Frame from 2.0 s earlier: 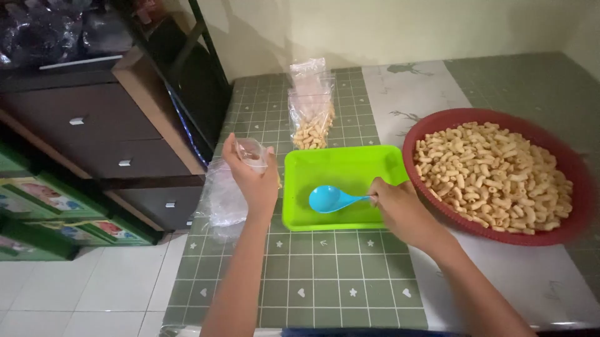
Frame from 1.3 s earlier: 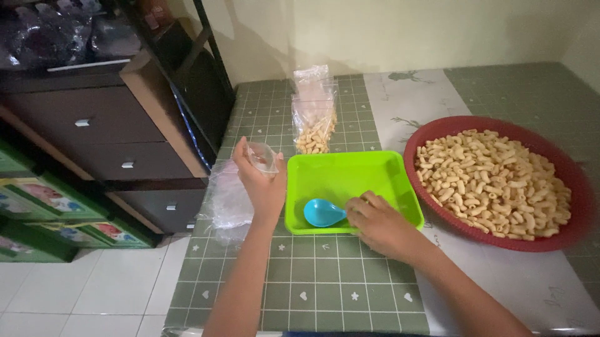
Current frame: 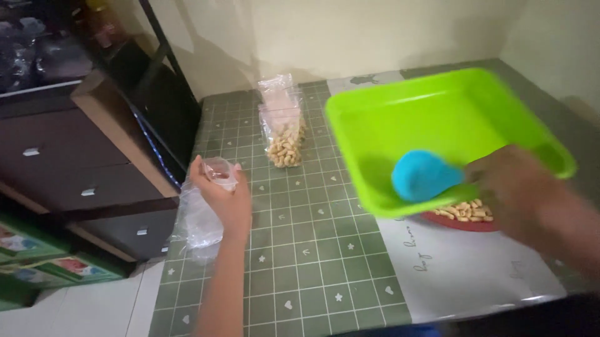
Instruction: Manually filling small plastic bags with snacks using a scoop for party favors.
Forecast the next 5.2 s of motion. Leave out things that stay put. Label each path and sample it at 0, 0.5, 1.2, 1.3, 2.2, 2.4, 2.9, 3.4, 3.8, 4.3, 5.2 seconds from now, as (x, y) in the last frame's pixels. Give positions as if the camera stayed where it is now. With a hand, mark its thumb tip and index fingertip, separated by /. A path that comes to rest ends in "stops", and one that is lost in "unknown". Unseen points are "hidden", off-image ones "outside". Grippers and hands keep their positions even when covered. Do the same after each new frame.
green plastic tray: (445, 136) (538, 115) outside (599, 174) (585, 174) (585, 174) (585, 174) (585, 174) (589, 173) (549, 166) (504, 163)
blue plastic scoop: (424, 176) (492, 133) (581, 137) (566, 148) (553, 156) (553, 156) (553, 156) (553, 156) (554, 154) (501, 154) (464, 136)
red basket of snacks: (461, 208) (461, 208) (461, 208) (461, 208) (447, 171) (429, 182) (379, 210) (353, 220) stops
small clear plastic bag: (219, 175) (220, 175) (223, 175) (224, 174) (225, 172) (226, 174) (225, 172) (225, 172) (225, 173) (226, 172) (243, 175)
left hand: (236, 167)/(200, 157) (237, 166)/(202, 158) (241, 165)/(206, 157) (241, 165)/(206, 156) (240, 163)/(205, 155) (242, 164)/(209, 155) (243, 165)/(205, 154) (243, 167)/(203, 153) (242, 165)/(206, 154) (242, 165)/(208, 154) (261, 170)/(227, 153)
right hand: (487, 185)/(479, 205) (534, 178)/(535, 163) (568, 173)/(599, 157) (563, 182)/(579, 177) (526, 173)/(524, 177) (501, 170)/(500, 161) (443, 178)/(441, 172) (442, 172)/(436, 171) (547, 175)/(577, 175) (522, 182)/(522, 179) (495, 161)/(485, 153)

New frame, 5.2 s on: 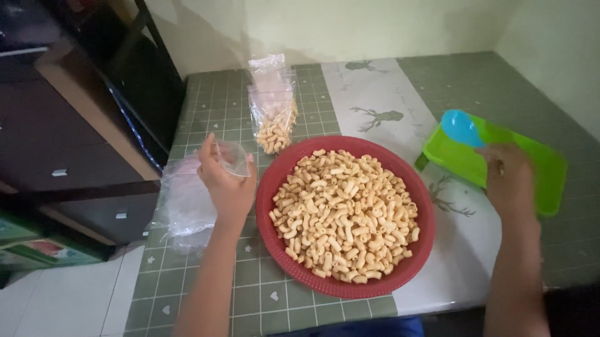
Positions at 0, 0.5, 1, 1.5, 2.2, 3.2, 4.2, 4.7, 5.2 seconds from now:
blue plastic scoop: (461, 129) (393, 145) (358, 193) (384, 140) (369, 131) (365, 144) (334, 149) (301, 145) (353, 153)
small clear plastic bag: (232, 160) (257, 161) (255, 162) (253, 160) (251, 157) (281, 164) (285, 169) (282, 163) (277, 165)
left hand: (251, 156)/(215, 136) (275, 168)/(249, 132) (270, 167)/(244, 133) (264, 162)/(240, 136) (261, 157)/(240, 131) (293, 180)/(280, 142) (300, 182)/(278, 147) (296, 172)/(262, 132) (296, 167)/(268, 142)
right hand: (489, 156)/(479, 148) (420, 133)/(419, 126) (371, 179)/(374, 178) (408, 144)/(408, 141) (386, 141)/(386, 139) (386, 143)/(386, 142) (360, 149)/(358, 149) (335, 160)/(331, 152) (379, 155)/(376, 154)

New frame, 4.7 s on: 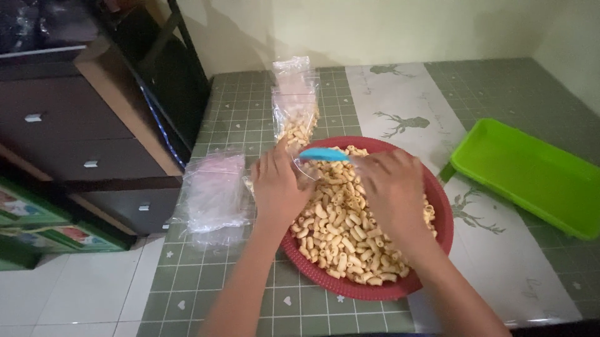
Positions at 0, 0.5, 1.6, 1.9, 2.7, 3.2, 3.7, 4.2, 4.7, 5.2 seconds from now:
blue plastic scoop: (323, 154) (375, 164) (372, 162) (372, 166) (316, 167) (379, 154) (386, 160) (383, 150) (323, 158) (381, 160)
left hand: (316, 179)/(283, 138) (316, 175)/(289, 148) (312, 178)/(296, 154) (311, 178)/(296, 152) (310, 185)/(291, 149) (306, 175)/(287, 145) (307, 176)/(287, 145) (308, 180)/(293, 145) (310, 179)/(288, 140) (308, 175)/(285, 140)
right hand: (357, 170)/(353, 162) (403, 167)/(399, 166) (401, 162)/(399, 161) (400, 168)/(397, 165) (354, 180)/(347, 175) (408, 166)/(406, 163) (419, 167)/(412, 168) (416, 159)/(412, 158) (369, 183)/(356, 168) (411, 167)/(402, 168)

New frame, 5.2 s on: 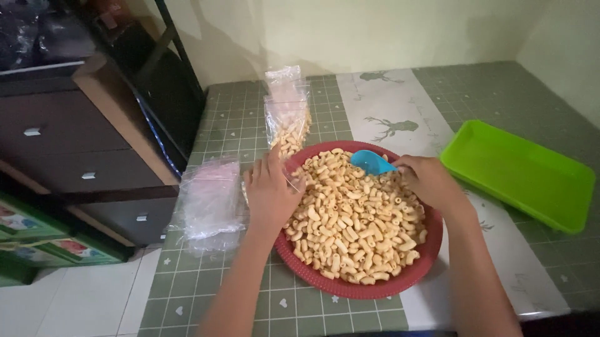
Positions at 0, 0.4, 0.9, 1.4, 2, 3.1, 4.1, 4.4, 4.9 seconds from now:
blue plastic scoop: (372, 163) (374, 163) (336, 171) (339, 152) (372, 162) (373, 155) (364, 162) (371, 162) (376, 157)
right hand: (400, 169)/(393, 169) (409, 164)/(401, 170) (379, 183)/(368, 176) (372, 173)/(365, 161) (405, 164)/(395, 166) (413, 160)/(403, 161) (397, 170)/(389, 165) (404, 165)/(398, 166) (410, 162)/(405, 165)

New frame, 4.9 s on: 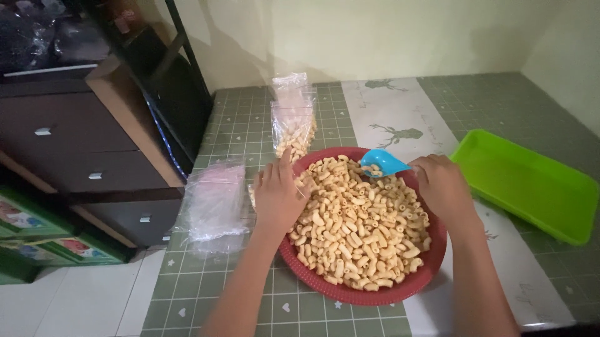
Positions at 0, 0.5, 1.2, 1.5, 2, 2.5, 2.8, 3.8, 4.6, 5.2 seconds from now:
blue plastic scoop: (382, 163) (374, 161) (353, 154) (374, 171) (374, 160) (318, 167) (367, 167) (355, 155) (359, 175) (362, 171)
right hand: (415, 169)/(410, 171) (412, 169)/(404, 169) (389, 174)/(377, 163) (411, 177)/(398, 171) (418, 170)/(405, 165) (369, 192)/(351, 178) (402, 177)/(394, 170) (398, 175)/(381, 165) (398, 183)/(389, 178) (398, 175)/(393, 173)

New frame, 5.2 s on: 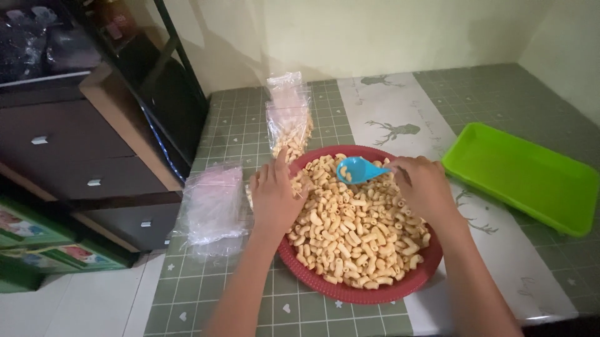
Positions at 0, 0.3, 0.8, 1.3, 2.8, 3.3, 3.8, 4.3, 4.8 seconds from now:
blue plastic scoop: (359, 170) (340, 156) (359, 160) (365, 172) (371, 177) (372, 180) (365, 177) (366, 180) (368, 170)
right hand: (394, 172)/(390, 171) (384, 178)/(369, 164) (392, 169)/(385, 163) (402, 174)/(394, 173) (410, 174)/(405, 175) (412, 172)/(404, 178) (402, 173)/(393, 172) (405, 175)/(396, 174) (408, 171)/(401, 170)

